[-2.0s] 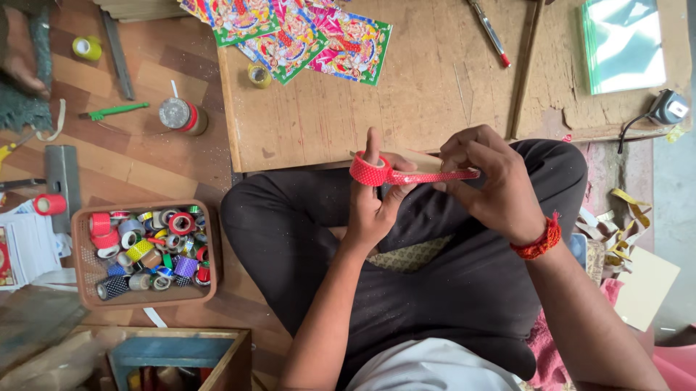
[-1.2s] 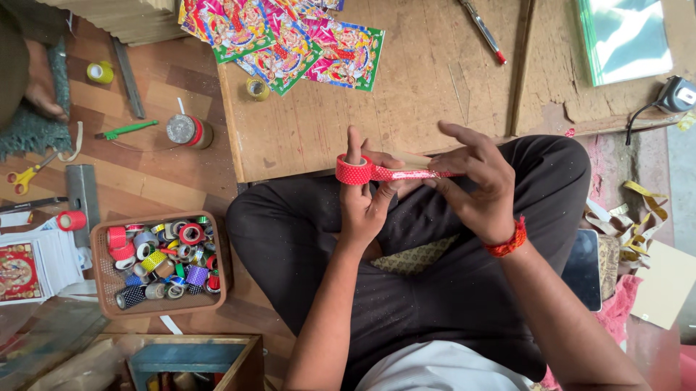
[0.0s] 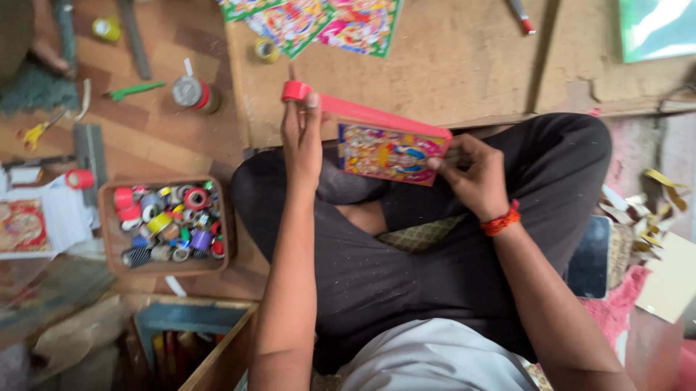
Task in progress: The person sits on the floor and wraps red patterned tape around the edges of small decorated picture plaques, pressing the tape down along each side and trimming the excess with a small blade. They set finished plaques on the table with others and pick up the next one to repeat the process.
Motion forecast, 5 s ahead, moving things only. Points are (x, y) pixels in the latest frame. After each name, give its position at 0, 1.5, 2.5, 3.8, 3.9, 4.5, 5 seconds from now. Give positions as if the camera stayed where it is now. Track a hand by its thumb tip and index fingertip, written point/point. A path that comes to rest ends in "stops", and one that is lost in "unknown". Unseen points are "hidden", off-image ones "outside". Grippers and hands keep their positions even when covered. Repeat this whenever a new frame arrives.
red polka-dot tape roll: (296, 92) (301, 108) (300, 107) (297, 131) (302, 137) (304, 143) (303, 145)
red-edged deity picture plaque: (393, 153) (388, 148) (386, 152) (382, 165) (381, 165) (375, 162) (382, 169)
left hand: (314, 90)/(295, 64) (341, 110)/(292, 83) (345, 117)/(294, 81) (341, 129)/(291, 106) (342, 136)/(298, 115) (344, 155)/(299, 117) (346, 158)/(295, 118)
right hand: (431, 160)/(440, 151) (444, 127)/(444, 121) (370, 125)/(379, 123) (430, 181)/(428, 144) (424, 178)/(425, 141) (345, 161)/(331, 136) (427, 175)/(417, 157)

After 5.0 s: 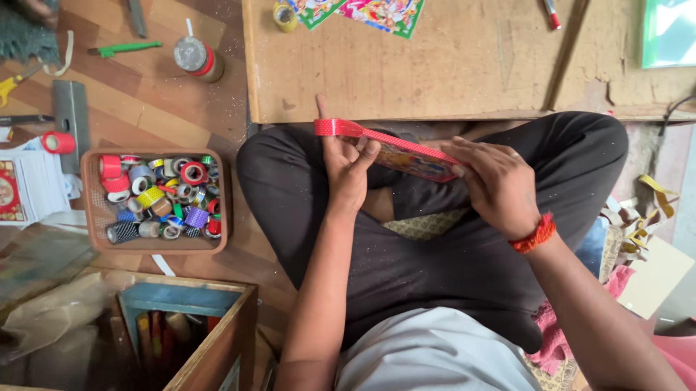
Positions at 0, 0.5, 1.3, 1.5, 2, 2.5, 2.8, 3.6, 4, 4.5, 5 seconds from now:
red polka-dot tape roll: (328, 127) (401, 97) (369, 76) (369, 79) (389, 65) (386, 61) (391, 63) (371, 75) (366, 81) (354, 104) (352, 104)
red-edged deity picture plaque: (411, 157) (423, 151) (431, 144) (431, 145) (440, 132) (434, 131) (433, 133) (422, 145) (433, 148) (426, 156) (427, 158)
small clear glass-shard blade: (503, 60) (503, 60) (503, 60) (503, 60) (503, 60) (503, 60) (503, 60) (503, 60) (503, 60) (471, 72) (431, 87)
left hand: (376, 144)/(320, 98) (433, 144)/(416, 72) (412, 93)/(373, 45) (410, 96)/(375, 49) (431, 83)/(392, 34) (419, 75)/(389, 30) (422, 76)/(396, 33) (417, 93)/(371, 41) (415, 95)/(370, 49) (407, 116)/(358, 74) (420, 134)/(348, 74)
right hand: (458, 167)/(451, 147) (438, 178)/(450, 168) (461, 149)/(468, 143) (461, 149)/(468, 143) (468, 143)/(474, 134) (485, 122)/(485, 109) (477, 130)/(469, 91) (435, 133)/(427, 95) (493, 175)/(479, 133) (508, 62)/(522, 24) (449, 76)/(457, 63)

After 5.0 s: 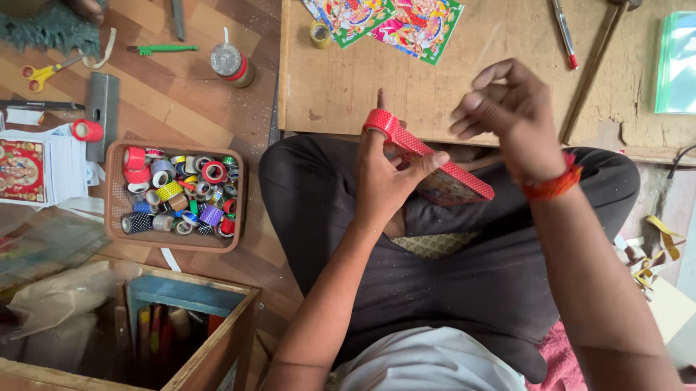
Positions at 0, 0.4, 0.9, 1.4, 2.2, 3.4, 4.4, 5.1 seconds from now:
red polka-dot tape roll: (381, 122) (379, 122) (378, 123) (377, 123) (369, 147) (395, 143) (381, 170) (376, 160)
red-edged deity picture plaque: (448, 179) (447, 180) (444, 182) (440, 180) (449, 175) (445, 188) (446, 210) (444, 183)
small clear glass-shard blade: (457, 113) (423, 135) (424, 139) (426, 143) hidden (486, 83) stops
left hand: (444, 156)/(379, 93) (444, 160)/(379, 95) (441, 157)/(375, 93) (440, 159)/(372, 94) (438, 154)/(357, 115) (446, 169)/(400, 107) (420, 199)/(400, 142) (427, 177)/(388, 126)
right hand: (475, 105)/(483, 93) (423, 123)/(434, 106) (430, 124)/(439, 107) (428, 125)/(442, 112) (486, 95)/(501, 67) (455, 195)/(439, 162) (482, 229)/(493, 212) (474, 198)/(527, 155)

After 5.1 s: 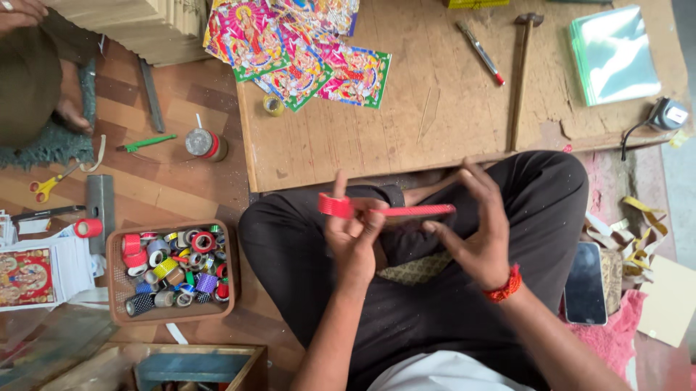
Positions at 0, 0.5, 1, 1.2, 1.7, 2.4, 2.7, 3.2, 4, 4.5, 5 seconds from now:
red polka-dot tape roll: (335, 205) (255, 134) (273, 136) (276, 131) stops
red-edged deity picture plaque: (405, 212) (392, 47) outside outside outside outside outside outside outside hidden hidden
plain tan backing board: hidden hidden outside outside outside outside (369, 110) (370, 140) stops
pink and green deity picture print: (251, 40) (251, 40) (251, 40) (251, 40) (251, 40) (251, 40) (251, 40) (251, 40) (243, 30) (357, 132) (364, 135)
clear glass sheet: (617, 55) (617, 55) (617, 55) (617, 55) (617, 55) (617, 55) (617, 55) (617, 55) (617, 55) (611, 45) (602, 44)
left hand: (380, 212)/(341, 172) (296, 131)/(267, 111) (307, 142)/(278, 147) (306, 140)/(276, 132) (230, 131)/(233, 124) (220, 138)/(228, 134) (230, 133)/(240, 135) (289, 137)/(285, 133) (222, 42)/(215, 44) (309, 126)/(307, 119) (351, 174)/(333, 145)
right hand: (428, 222)/(461, 175) (402, 94)/(407, 77) outside (414, 118)/(406, 98) outside outside (415, 130)/(416, 117) (370, 199)/(367, 189) (574, 66)/(627, 28) (567, 84)/(616, 34) (554, 85)/(605, 37)

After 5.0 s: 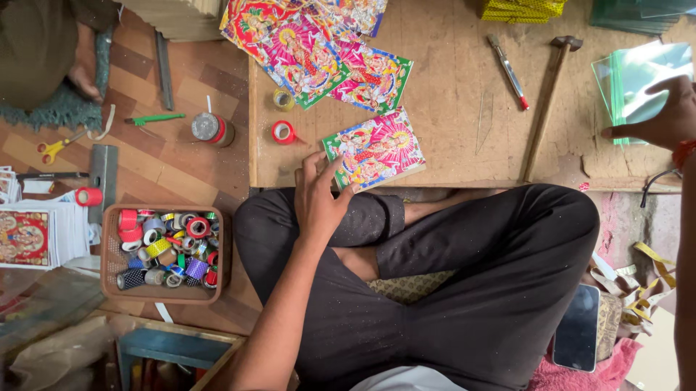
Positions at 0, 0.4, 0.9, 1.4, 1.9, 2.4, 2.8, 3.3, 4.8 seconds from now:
plain tan backing board: (376, 153) (376, 154) (388, 148) stops
pink and green deity picture print: (374, 150) (375, 152) (389, 146) stops
clear glass sheet: (644, 87) (647, 94) (551, 106) (437, 120) (400, 121) (395, 126) (396, 126) (390, 135) (391, 144)
left hand: (354, 188)/(340, 156) (362, 196)/(341, 158) (356, 178)/(356, 133) (367, 172)/(359, 131) (373, 172)/(359, 132) (378, 172)/(358, 131) (380, 173)/(360, 132) (379, 172)/(354, 127) (354, 170)/(353, 155)
right hand: (584, 124)/(649, 80) (600, 113)/(644, 77) unknown

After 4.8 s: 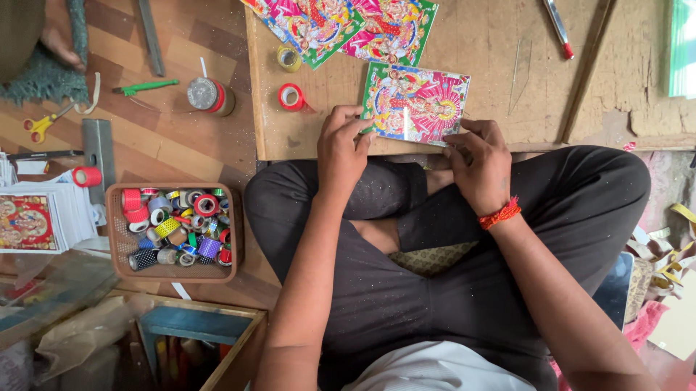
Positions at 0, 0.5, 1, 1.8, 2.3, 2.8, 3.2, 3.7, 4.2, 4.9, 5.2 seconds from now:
red polka-dot tape roll: (290, 97) (290, 97) (290, 97) (294, 89) (401, 172) (430, 194) (440, 190) (443, 190) (444, 188) (446, 190) (434, 170)
plain tan backing board: (415, 105) (414, 111) (414, 118) (407, 117) stops
pink and green deity picture print: (415, 104) (415, 110) (415, 117) (407, 116) stops
clear glass sheet: (415, 104) (416, 110) (416, 117) (407, 116) stops
left hand: (373, 136)/(370, 119) (371, 128)/(366, 99) (370, 80)/(372, 68) (311, 73)/(293, 77) (401, 176)/(408, 133) (403, 180)/(399, 181) (338, 127)/(331, 129) (346, 126)/(338, 125) stops
right hand: (449, 150)/(449, 137) (444, 160)/(445, 146) (430, 169)/(436, 155) (427, 183)/(438, 162) (428, 191)/(426, 171) (433, 201)/(436, 187) (438, 199)/(440, 189) (438, 201)/(432, 178) (439, 201)/(430, 176) (442, 198)/(430, 174) (431, 184)/(431, 170)

